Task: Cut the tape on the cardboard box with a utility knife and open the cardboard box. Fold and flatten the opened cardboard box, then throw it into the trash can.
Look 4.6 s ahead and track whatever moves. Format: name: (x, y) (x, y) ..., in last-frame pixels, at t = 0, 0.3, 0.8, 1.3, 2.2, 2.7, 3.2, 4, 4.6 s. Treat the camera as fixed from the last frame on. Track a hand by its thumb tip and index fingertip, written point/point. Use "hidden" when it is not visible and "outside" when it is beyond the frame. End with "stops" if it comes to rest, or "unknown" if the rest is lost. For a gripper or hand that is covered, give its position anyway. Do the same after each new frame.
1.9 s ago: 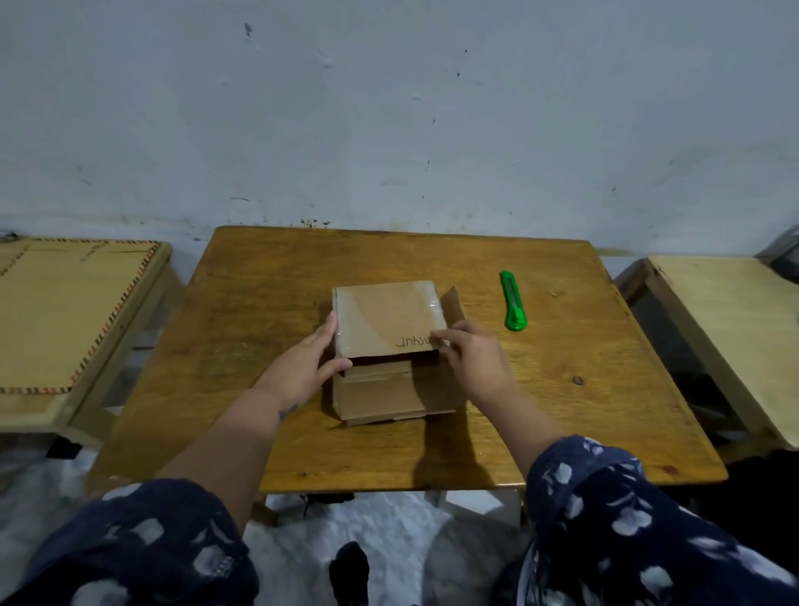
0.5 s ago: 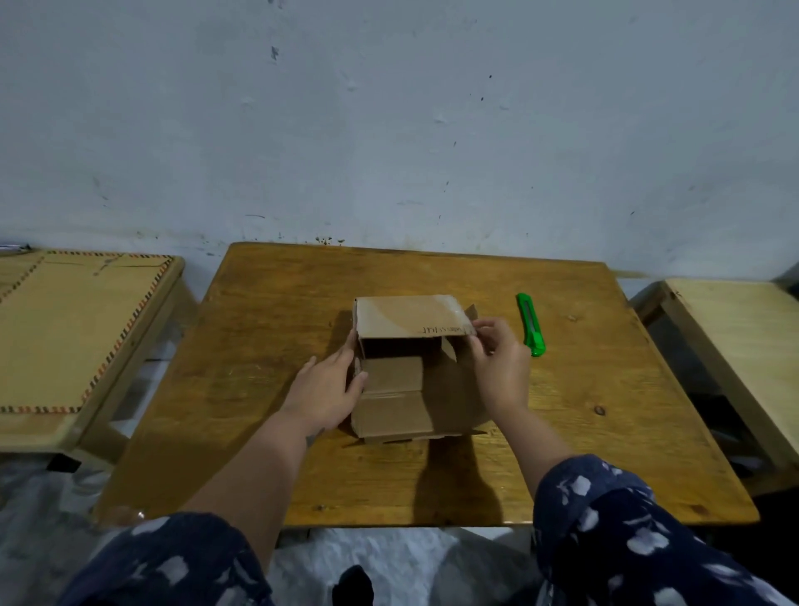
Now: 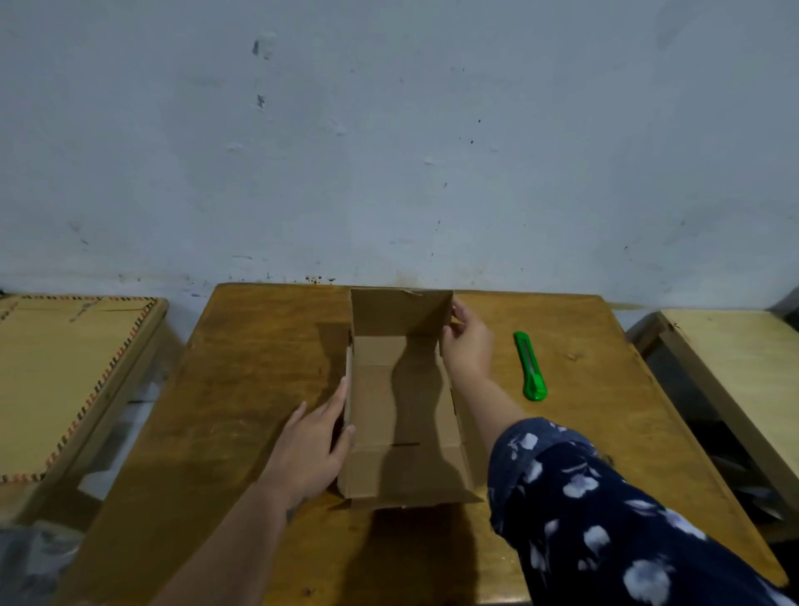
left hand: (354, 416)/(342, 366) (355, 416)/(341, 368) (350, 420)/(339, 370) (342, 431)/(302, 397) (297, 411)/(284, 395) (361, 416)/(340, 379) (358, 425)/(339, 397) (364, 413)/(335, 374) (409, 277)/(408, 247)
right hand: (450, 326)/(454, 297) (439, 298)/(445, 280) (406, 371)/(415, 345) (382, 467)/(408, 408) (383, 461)/(408, 401) (445, 382)/(468, 351) (460, 316)/(476, 306) (480, 331)/(490, 316) (481, 337)/(493, 318)

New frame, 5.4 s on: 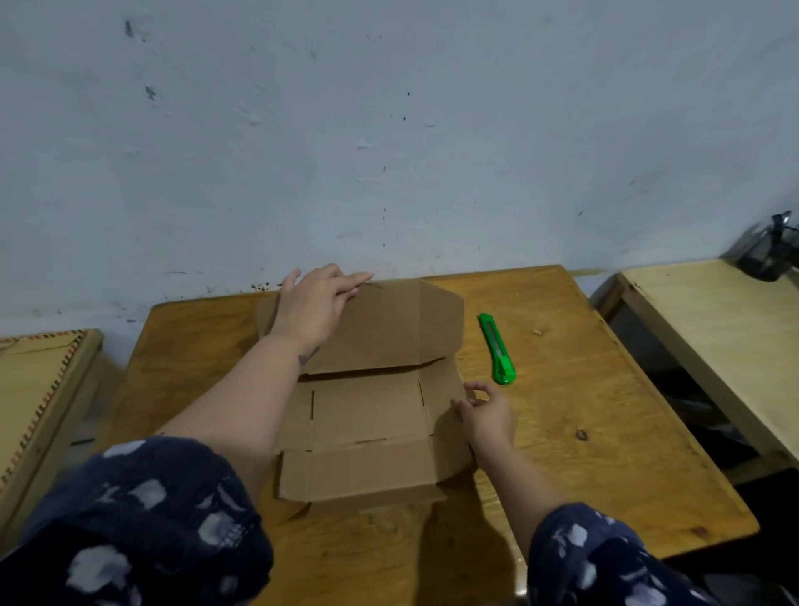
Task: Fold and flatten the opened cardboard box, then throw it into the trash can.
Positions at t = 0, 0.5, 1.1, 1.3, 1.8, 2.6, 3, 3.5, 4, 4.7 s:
brown cardboard box: (368, 394) (365, 400) (360, 420) (359, 412) (355, 401) (353, 401) (340, 403) (335, 404) (331, 402) (347, 401)
left hand: (351, 282)/(369, 269) (344, 325)/(365, 303) (341, 442)/(334, 402) (335, 441)/(333, 407) (313, 440)/(316, 412) (328, 456)/(322, 409) (327, 457)/(323, 410) (325, 456)/(323, 410) (254, 432)/(224, 422) (296, 397)/(310, 422)
right hand: (458, 396)/(466, 384) (425, 307)/(421, 296) (443, 429)/(427, 407) (442, 442)/(425, 421) (418, 437)/(421, 407) (452, 385)/(451, 369) (415, 394)/(403, 376) (386, 424)/(390, 385) stops

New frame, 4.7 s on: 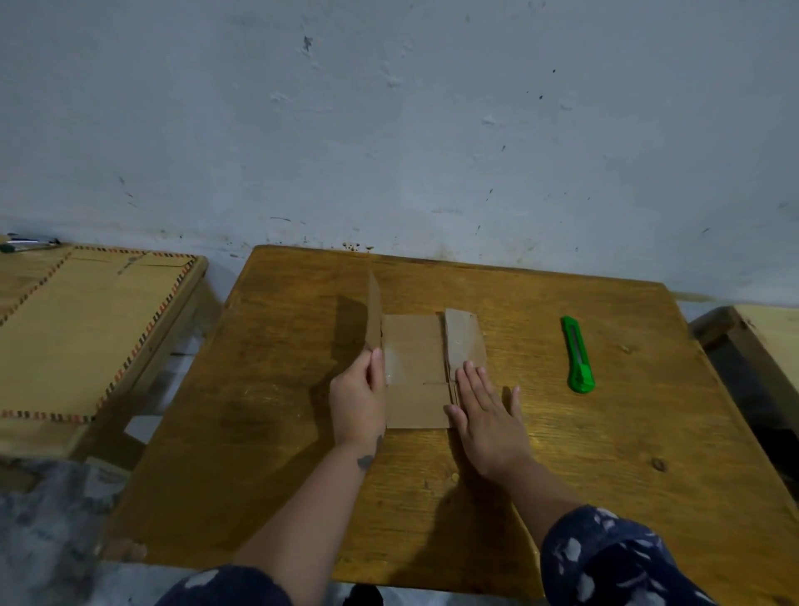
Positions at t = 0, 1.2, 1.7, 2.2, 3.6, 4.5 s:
brown cardboard box: (422, 369) (434, 361) (430, 363) (432, 366) (795, 584) outside
left hand: (379, 353)/(388, 379) (439, 383)/(431, 350) (425, 352)/(414, 316) (425, 343)/(414, 314) (793, 564)/(765, 492) outside
right hand: (452, 401)/(462, 363) (443, 337)/(454, 306) (448, 344)/(453, 314) (446, 347)/(453, 318) outside outside

